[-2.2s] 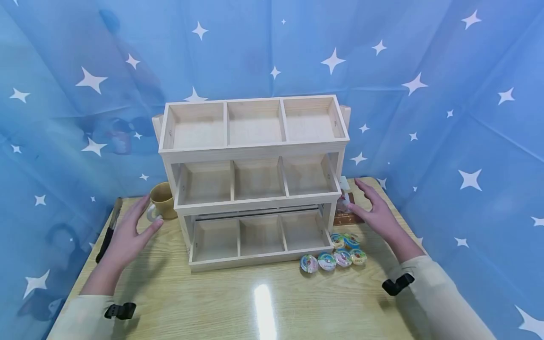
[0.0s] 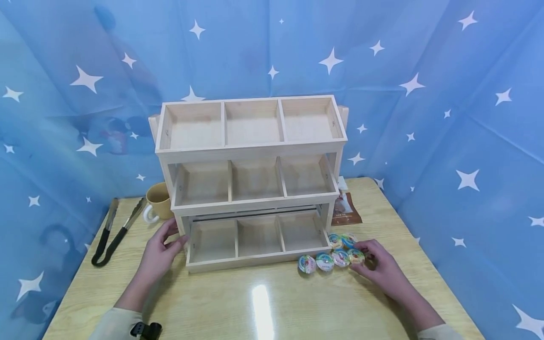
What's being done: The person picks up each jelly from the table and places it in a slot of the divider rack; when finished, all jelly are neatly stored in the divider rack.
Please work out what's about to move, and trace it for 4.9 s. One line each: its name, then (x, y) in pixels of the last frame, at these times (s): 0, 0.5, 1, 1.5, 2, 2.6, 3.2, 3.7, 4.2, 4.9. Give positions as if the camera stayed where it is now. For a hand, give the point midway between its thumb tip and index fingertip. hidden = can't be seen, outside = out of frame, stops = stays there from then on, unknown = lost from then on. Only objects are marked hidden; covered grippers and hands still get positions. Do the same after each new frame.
yellow-lidded jelly cup: (356, 256) (357, 257) (362, 257) (335, 243) (287, 234) (239, 233) (210, 237) (203, 244) stops
right hand: (358, 257) (358, 259) (364, 257) (337, 244) (290, 237) (242, 236) (213, 240) (206, 248) (205, 249) (223, 244)

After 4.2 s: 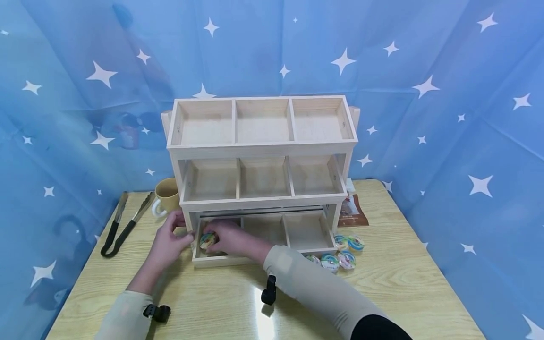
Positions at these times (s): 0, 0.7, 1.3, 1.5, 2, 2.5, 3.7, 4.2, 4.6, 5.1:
blue jelly cup with yellow lid: (355, 244) (355, 244) (355, 244) (355, 244) (355, 244) (354, 241) (347, 234) (311, 233) (276, 235) (243, 235)
right hand: (211, 245) (229, 241) (304, 243) (332, 239) (361, 236) (360, 238) (353, 237) (316, 237) (280, 238) (248, 239)

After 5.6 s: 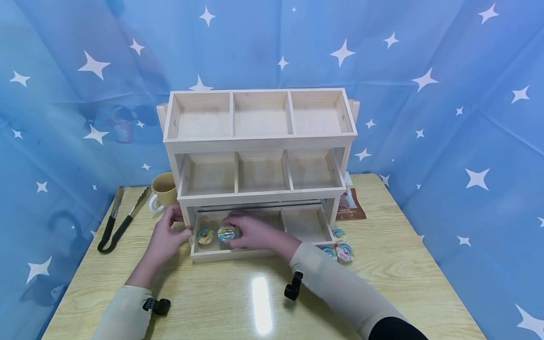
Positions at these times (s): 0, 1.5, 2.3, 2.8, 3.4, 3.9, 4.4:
right hand: (230, 235) (225, 237) (282, 241) (336, 244) (348, 251) (347, 254) (352, 254)

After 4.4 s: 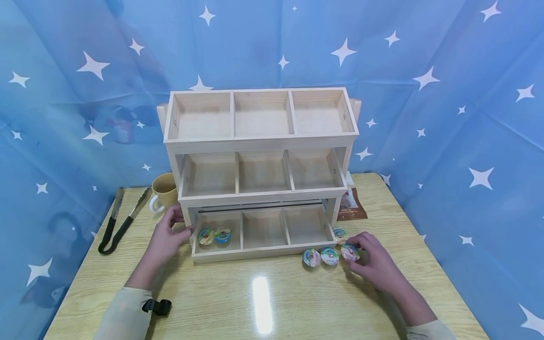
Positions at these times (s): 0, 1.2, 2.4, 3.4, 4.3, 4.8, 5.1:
pink-lidded jelly cup: (350, 253) (300, 229) (257, 228) (253, 233) stops
right hand: (354, 254) (304, 231) (260, 231) (257, 235) (297, 229) (330, 233) (343, 233)

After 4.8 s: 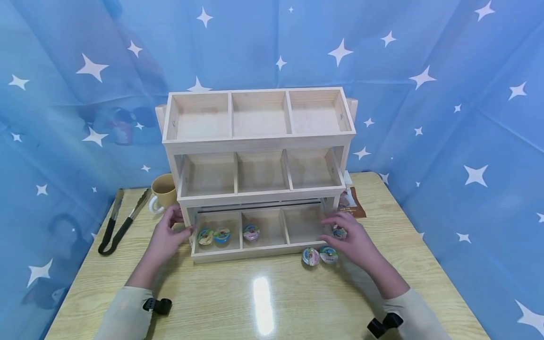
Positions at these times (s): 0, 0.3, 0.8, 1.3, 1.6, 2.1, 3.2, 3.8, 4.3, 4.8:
yellow-lidded jelly cup: (339, 232) (339, 232) (339, 234) (340, 235) (343, 234) (340, 230) (278, 225) (268, 229) stops
right hand: (328, 232) (341, 232) (344, 235) (343, 237) (347, 237) (344, 233) (283, 226) (273, 232) stops

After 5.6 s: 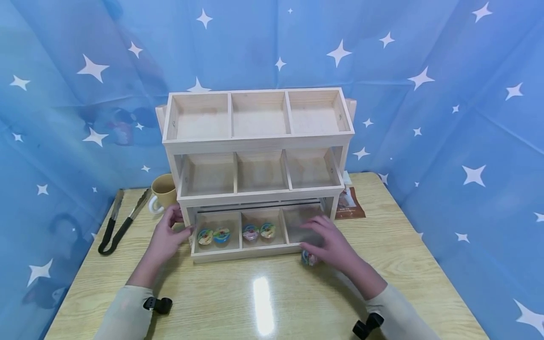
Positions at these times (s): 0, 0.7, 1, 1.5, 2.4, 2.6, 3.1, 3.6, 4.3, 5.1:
blue-and-pink-lidded jelly cup: hidden (327, 253) (328, 254) (328, 254) (333, 249) (326, 239) (303, 227) (294, 225) stops
right hand: (306, 238) (334, 253) (334, 256) (334, 257) (339, 251) (332, 243) (309, 231) (299, 227) stops

